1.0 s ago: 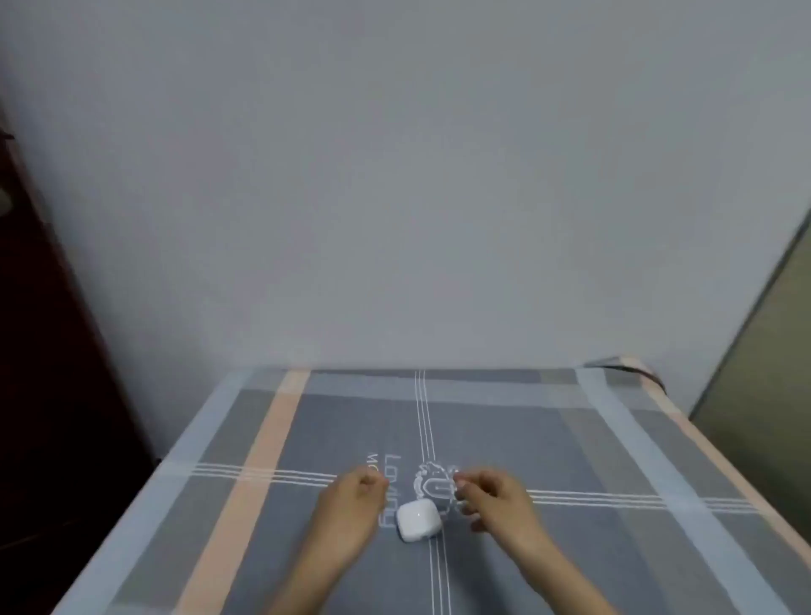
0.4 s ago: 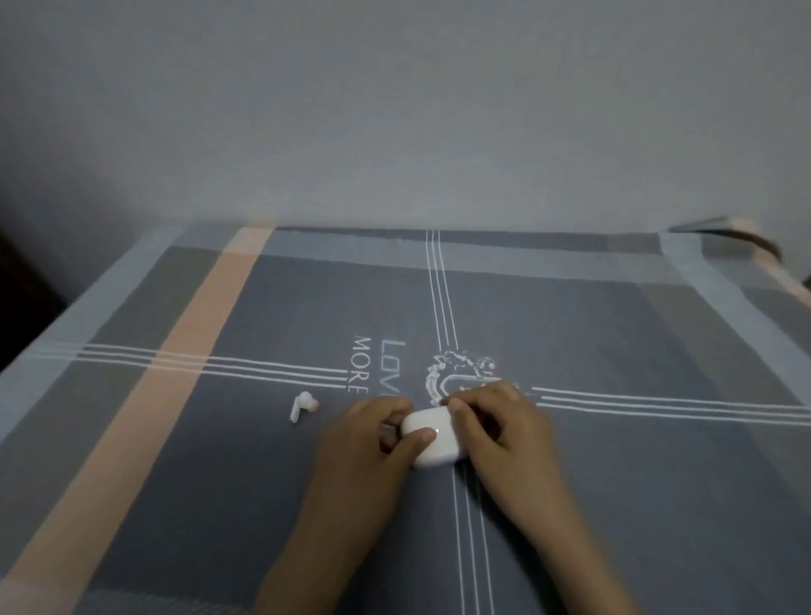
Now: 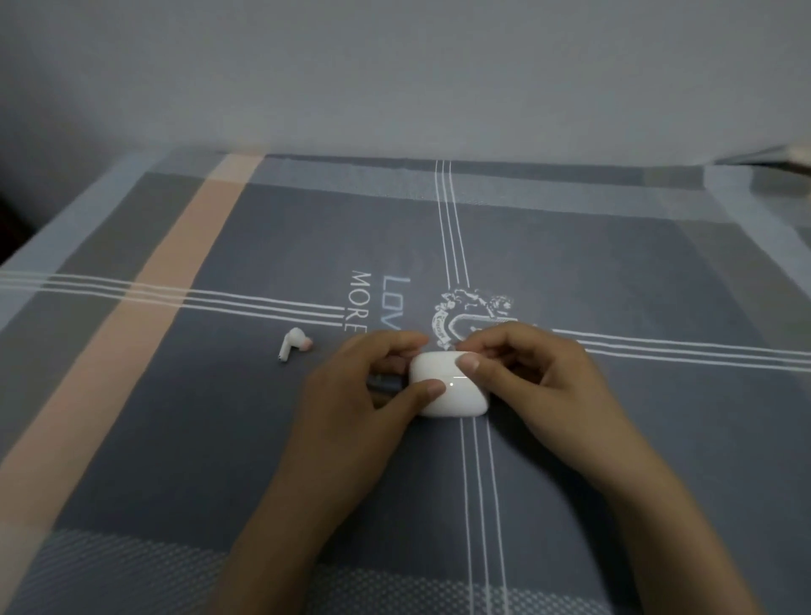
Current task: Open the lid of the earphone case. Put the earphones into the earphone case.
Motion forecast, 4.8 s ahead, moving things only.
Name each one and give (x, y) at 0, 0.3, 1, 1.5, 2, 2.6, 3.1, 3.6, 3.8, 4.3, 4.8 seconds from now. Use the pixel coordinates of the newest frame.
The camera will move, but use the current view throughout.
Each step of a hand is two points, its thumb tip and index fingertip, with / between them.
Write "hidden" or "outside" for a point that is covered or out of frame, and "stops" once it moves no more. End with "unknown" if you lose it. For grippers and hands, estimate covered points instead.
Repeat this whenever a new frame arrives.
white earphone charging case: (449, 384) (450, 374) (399, 325) (287, 310) (402, 351) (411, 365) (408, 368) (415, 440) (404, 413) (410, 362) (399, 368)
white earbud with pink tip: hidden hidden hidden hidden (479, 320) (440, 340) (433, 362) (439, 448) (429, 421) hidden hidden
white earbud with pink tip: (294, 341) (294, 341) (294, 341) (294, 341) (294, 341) (294, 341) (294, 341) (292, 352) (368, 322) (437, 326) (389, 347)
left hand: (438, 386)/(433, 338) (456, 406)/(448, 355) (391, 366)/(397, 316) (299, 343)/(291, 299) (400, 388)/(396, 348) (418, 392)/(413, 350) (389, 419)/(405, 369) (380, 486)/(405, 432) (380, 460)/(399, 411) (415, 394)/(415, 355) (410, 394)/(418, 355)
right hand: (461, 362)/(458, 357) (482, 366)/(475, 345) (490, 308)/(464, 337) (343, 414)/(313, 376) (464, 335)/(479, 307) (440, 349)/(441, 332) (424, 341)/(421, 306) (300, 349)/(290, 336) (374, 343)/(372, 316) (436, 339)/(446, 306) (422, 345)/(411, 320)

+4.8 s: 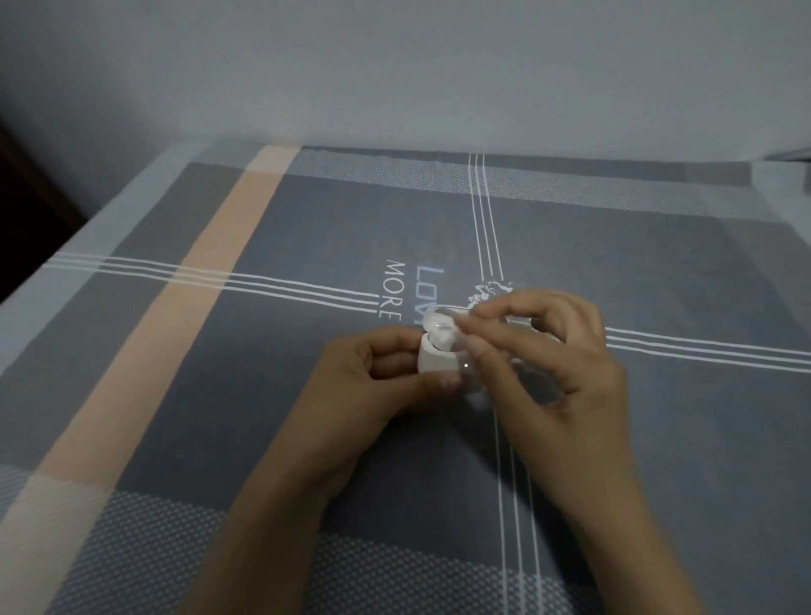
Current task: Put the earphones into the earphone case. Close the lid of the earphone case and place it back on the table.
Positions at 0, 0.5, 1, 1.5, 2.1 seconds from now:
white earphone charging case: (449, 358) (483, 365) (469, 353) (460, 352) (452, 366)
left hand: (458, 384)/(465, 347) (473, 405)/(477, 361) (462, 387)/(468, 340) (452, 376)/(457, 339) (427, 347)/(413, 334)
right hand: (473, 336)/(462, 311) (452, 346)/(487, 270) (530, 304)/(473, 318) (500, 342)/(477, 320) (494, 335)/(477, 319)

